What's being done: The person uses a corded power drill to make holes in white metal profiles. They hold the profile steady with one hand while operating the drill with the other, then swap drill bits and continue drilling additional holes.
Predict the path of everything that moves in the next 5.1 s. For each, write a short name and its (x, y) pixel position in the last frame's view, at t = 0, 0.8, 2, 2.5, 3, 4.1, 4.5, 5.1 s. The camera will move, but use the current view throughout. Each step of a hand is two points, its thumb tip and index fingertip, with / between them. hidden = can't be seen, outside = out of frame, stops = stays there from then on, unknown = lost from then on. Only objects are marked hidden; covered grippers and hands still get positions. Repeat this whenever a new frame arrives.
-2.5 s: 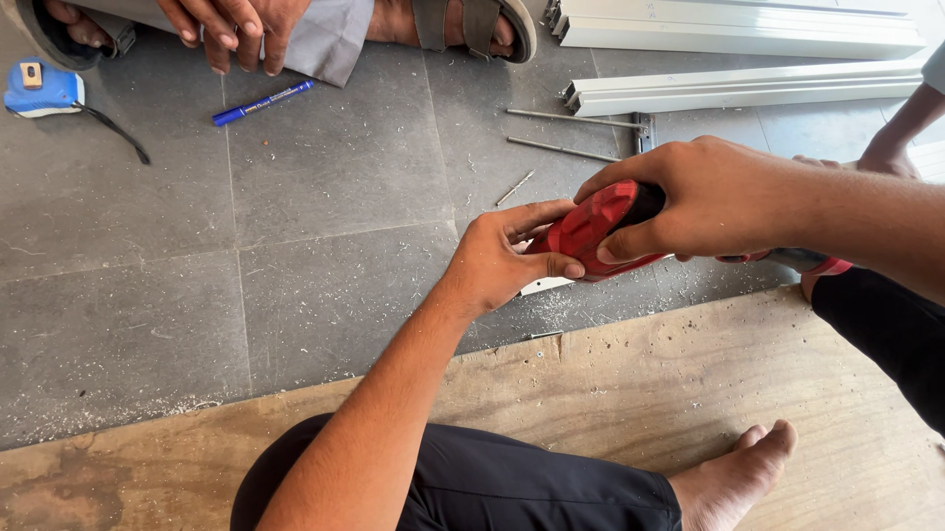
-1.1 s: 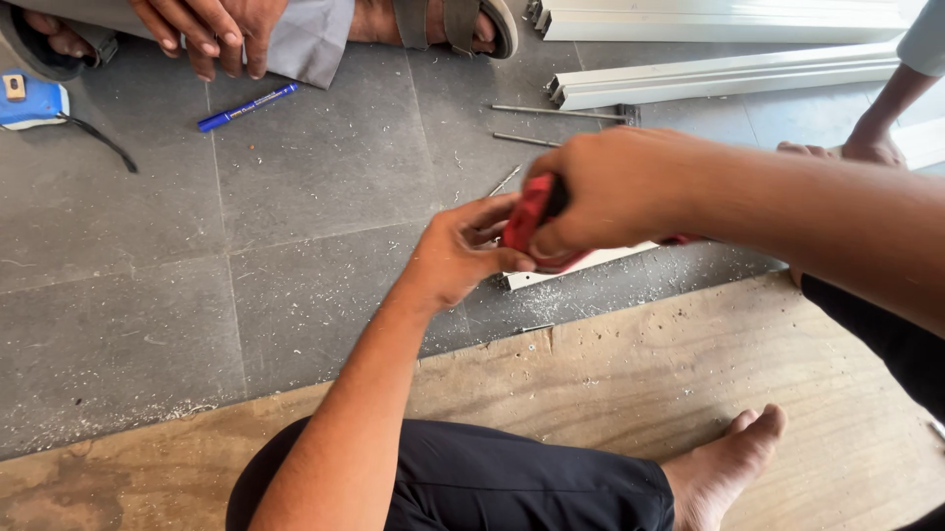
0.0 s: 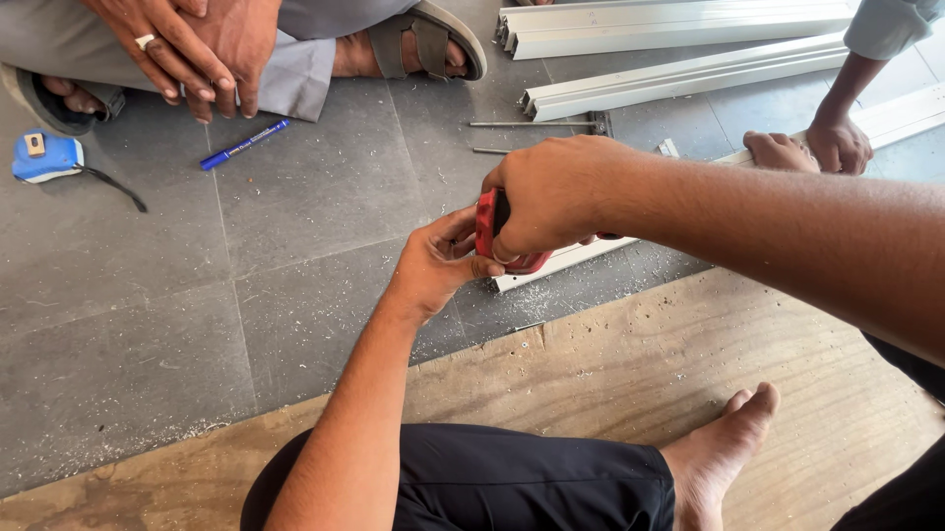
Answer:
red corded power drill: (505, 232) (504, 230) (511, 232) (558, 199) (568, 225) (560, 226) stops
left hand: (503, 273)/(496, 204) (501, 271)/(494, 206) (508, 275)/(500, 217) (539, 253)/(528, 189) (551, 269)/(545, 208) (544, 269)/(536, 209) (544, 268)/(535, 207) unknown
right hand: (509, 265)/(512, 215) (502, 278)/(504, 209) (526, 274)/(515, 225) (552, 236)/(543, 180) (566, 252)/(555, 197) stops

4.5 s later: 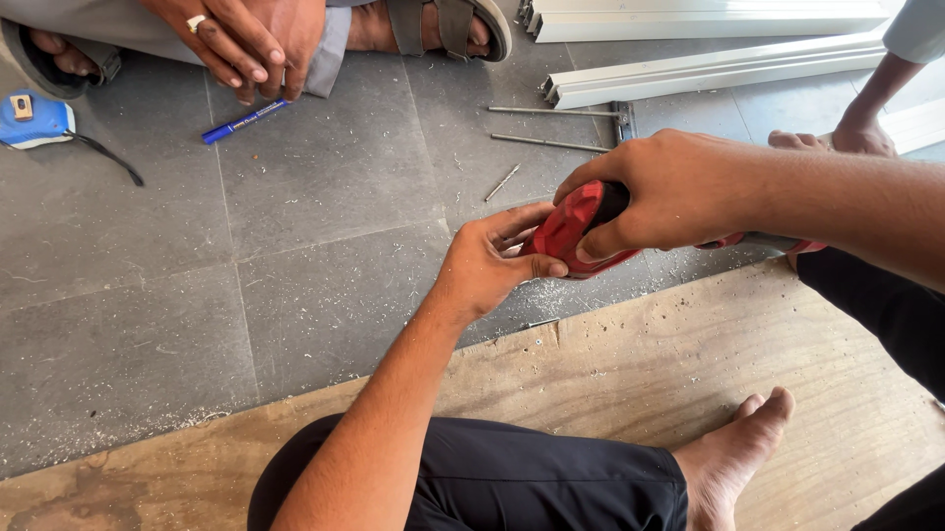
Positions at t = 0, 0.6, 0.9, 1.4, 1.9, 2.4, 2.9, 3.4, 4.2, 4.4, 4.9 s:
red corded power drill: (586, 229) (584, 229) (586, 229) (587, 228) (586, 228) (557, 235) (533, 242) stops
right hand: (587, 257)/(576, 199) (591, 257)/(575, 197) (587, 260)/(572, 199) (589, 258)/(574, 200) (591, 257)/(576, 200) (555, 276)/(553, 220) (538, 292)/(550, 235) (545, 291)/(545, 225) (551, 289)/(553, 219) (547, 292)/(550, 220) (558, 280)/(554, 228)

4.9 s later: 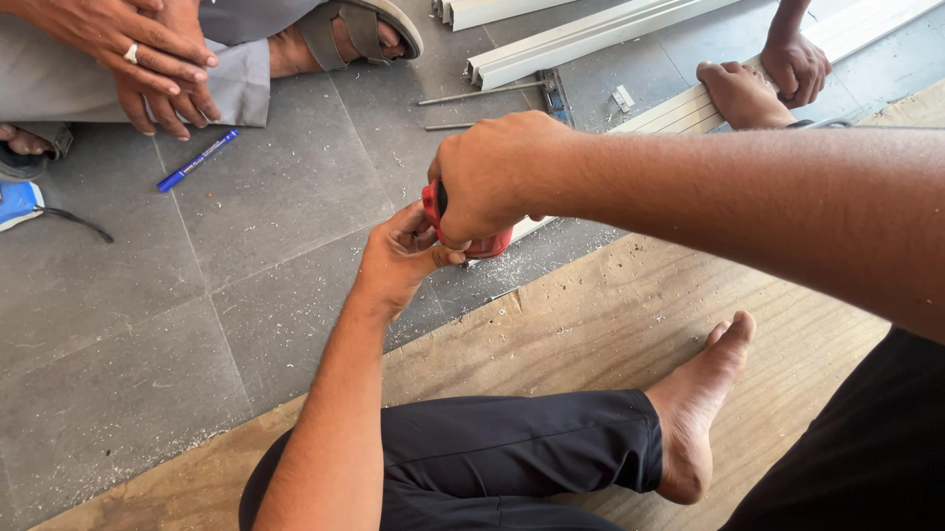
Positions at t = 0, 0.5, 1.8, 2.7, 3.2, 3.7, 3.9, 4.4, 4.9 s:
red corded power drill: (458, 220) (458, 218) (461, 220) (467, 222) (469, 223) (504, 194) (578, 170) (626, 232) (595, 204)
left hand: (464, 261)/(452, 196) (467, 259)/(454, 199) (470, 261)/(457, 196) (475, 262)/(461, 198) (475, 261)/(461, 199) (475, 244)/(455, 185) (462, 229)/(446, 190) (542, 294)/(497, 244) (554, 249)/(491, 195)
right hand: (470, 250)/(467, 205) (471, 256)/(464, 205) (478, 260)/(460, 197) (483, 263)/(472, 199) (487, 263)/(472, 202) (522, 219)/(494, 168) (585, 210)/(544, 148) (634, 249)/(597, 201) (628, 239)/(591, 187)

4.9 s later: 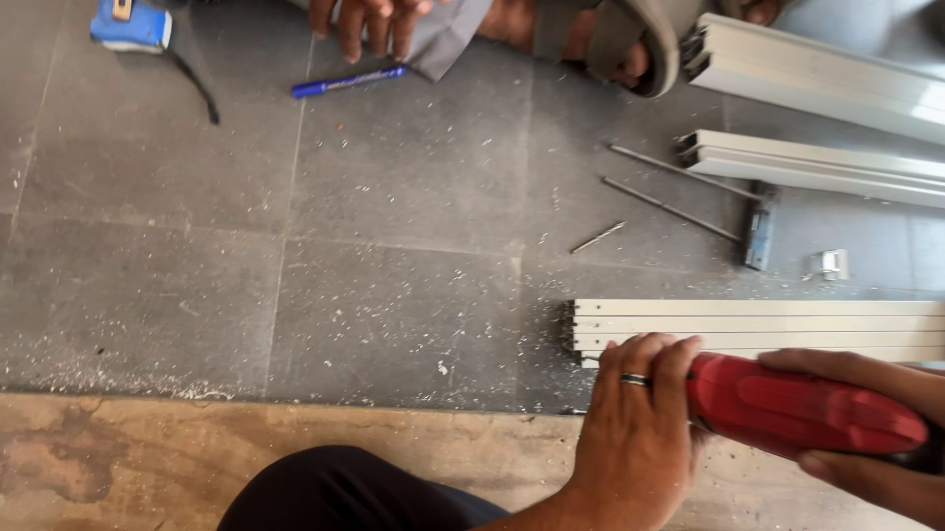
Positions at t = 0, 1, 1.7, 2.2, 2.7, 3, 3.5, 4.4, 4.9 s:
red corded power drill: (797, 409) (679, 343) (716, 349) (707, 343) (708, 341) (707, 346) (715, 350) (726, 353) (717, 350)
left hand: (718, 429)/(687, 339) (618, 384)/(644, 310) (643, 391)/(671, 313) stops
right hand: (803, 458)/(779, 363) (736, 434)/(671, 326) (775, 443)/(697, 320) (767, 432)/(696, 320) (763, 431)/(694, 315) (761, 432)/(689, 316) (766, 433)/(698, 315) (756, 434)/(713, 316) (759, 432)/(707, 312)

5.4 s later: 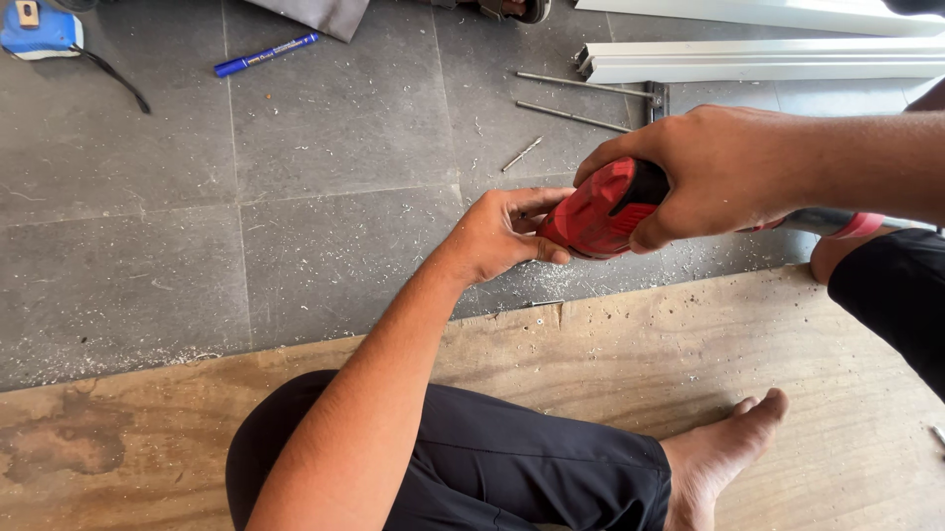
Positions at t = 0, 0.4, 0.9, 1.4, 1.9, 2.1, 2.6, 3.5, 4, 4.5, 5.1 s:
red corded power drill: (611, 207) (607, 206) (695, 209) outside (924, 499) (933, 510) (668, 400) (629, 356) (616, 342) (652, 307) (731, 306)
short thin drill bit: hidden hidden hidden hidden (654, 305) (671, 288) hidden hidden (563, 150) stops
left hand: (567, 262)/(578, 194) (563, 261)/(572, 192) (565, 229)/(562, 157) (621, 281)/(616, 281) (775, 327)/(778, 361) (831, 333)/(816, 377) (623, 294)/(613, 308) (611, 254)/(598, 273) (617, 243)/(604, 263) (698, 224)/(675, 229) (785, 248)/(761, 248)
right hand: (650, 252)/(593, 176) (646, 249)/(588, 176) (730, 261)/(683, 184) outside/(932, 336) outside outside (705, 473)/(712, 362) (648, 418)/(660, 316) (751, 281)/(749, 233) outside outside

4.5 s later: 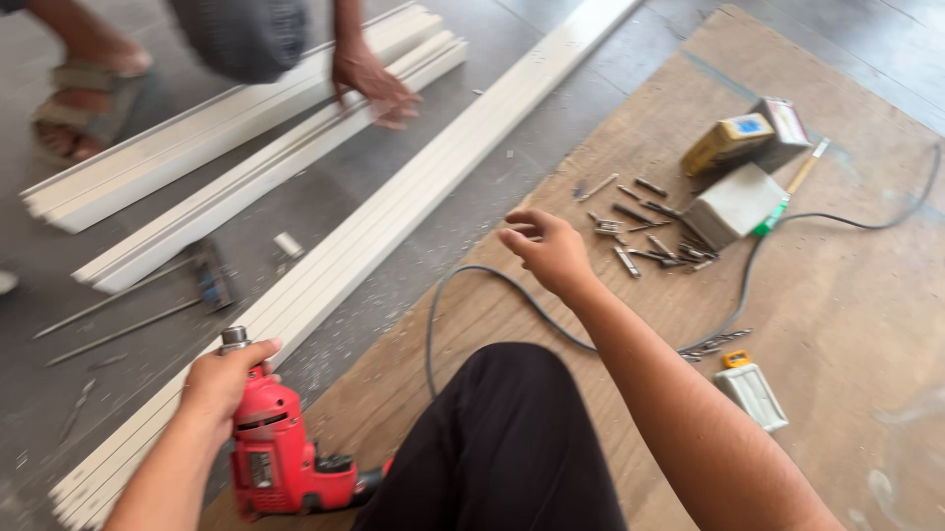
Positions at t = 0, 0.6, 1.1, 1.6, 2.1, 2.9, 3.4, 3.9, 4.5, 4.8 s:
red corded power drill: (273, 447) (304, 417) (306, 414) (303, 427) (270, 474) (269, 519) (277, 530) outside outside (278, 520)
long silver drill bit: hidden (618, 267) (620, 254) (607, 266) hidden hidden (142, 438) (137, 434) (140, 424) (155, 407)
left hand: (275, 346)/(264, 360) (348, 323)/(329, 336) (342, 323)/(323, 338) (318, 329)/(303, 340) (248, 373)/(241, 391) (206, 445)/(223, 455) (240, 451)/(246, 454) (235, 454)/(244, 460) (234, 454)/(243, 460) (248, 440)/(254, 445)
right hand: (504, 232)/(509, 217) (628, 258)/(628, 252) (633, 264)/(635, 262) (621, 268)/(625, 264) (476, 264)/(492, 250) (232, 349)/(228, 343) (135, 434)/(122, 426) (122, 429)/(118, 418) (126, 414)/(115, 407) (143, 394)/(137, 385)

